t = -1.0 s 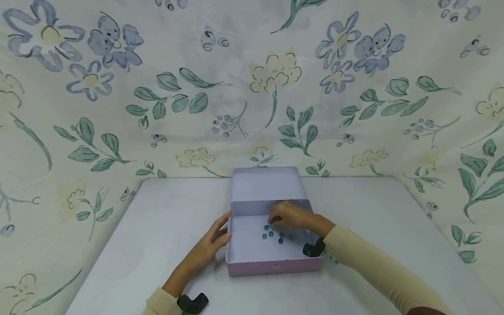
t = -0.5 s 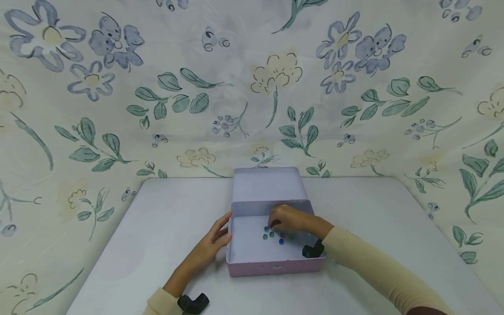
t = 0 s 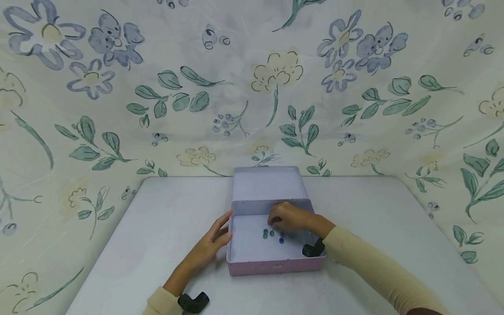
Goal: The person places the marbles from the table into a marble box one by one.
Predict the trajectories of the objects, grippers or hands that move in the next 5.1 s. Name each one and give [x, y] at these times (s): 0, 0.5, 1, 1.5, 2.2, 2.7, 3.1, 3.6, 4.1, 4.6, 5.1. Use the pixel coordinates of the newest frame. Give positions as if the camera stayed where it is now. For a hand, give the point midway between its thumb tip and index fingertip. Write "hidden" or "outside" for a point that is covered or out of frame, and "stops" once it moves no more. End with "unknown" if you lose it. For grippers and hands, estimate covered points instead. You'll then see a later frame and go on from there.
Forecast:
blue glass marble: [338, 260] [338, 260] [338, 260] [338, 260] [338, 260] [337, 260] [337, 258] [339, 256] [340, 242] [328, 223] [310, 209]
right hand: [257, 223] [267, 206] [301, 212] [320, 231] [324, 253] [321, 258] [321, 258] [324, 255] [324, 240] [313, 223] [295, 210]

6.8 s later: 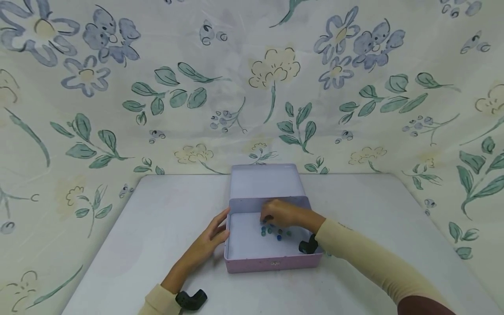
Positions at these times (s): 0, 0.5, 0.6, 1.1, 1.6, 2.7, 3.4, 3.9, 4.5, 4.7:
blue-green glass marble: [329, 253] [329, 253] [329, 253] [329, 253] [329, 253] [329, 253] [329, 253] [329, 253] [331, 247] [332, 243]
right hand: [250, 222] [250, 224] [250, 224] [252, 210] [283, 204] [316, 241] [313, 252] [314, 252] [317, 245] [317, 241]

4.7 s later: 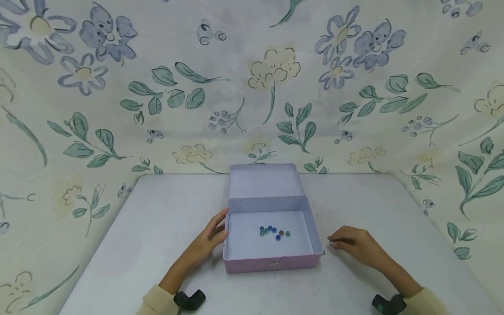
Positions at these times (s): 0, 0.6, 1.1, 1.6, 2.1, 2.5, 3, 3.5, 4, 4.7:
blue-green glass marble: [332, 243] [320, 220] [301, 208] [283, 204] [269, 210] [264, 215] [264, 220] [265, 225] stops
right hand: [316, 241] [306, 221] [288, 208] [270, 205] [257, 211] [252, 216] [251, 220] [250, 225] [253, 214] [305, 215]

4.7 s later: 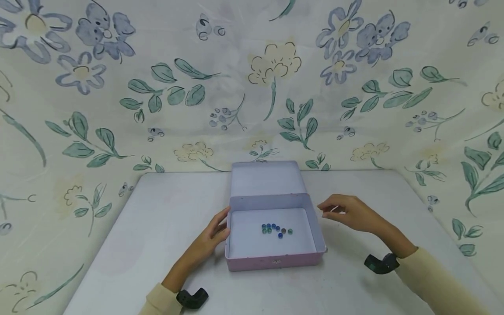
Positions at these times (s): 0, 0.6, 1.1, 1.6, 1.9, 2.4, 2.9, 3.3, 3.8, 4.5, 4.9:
green glass marble: hidden hidden [326, 247] [327, 246] [326, 244] [327, 240] [332, 224] [325, 214] [304, 203] [266, 211] [262, 215]
right hand: [307, 212] [306, 241] [308, 246] [307, 246] [308, 245] [313, 238] [316, 224] [311, 213] [289, 203] [253, 212] [250, 216]

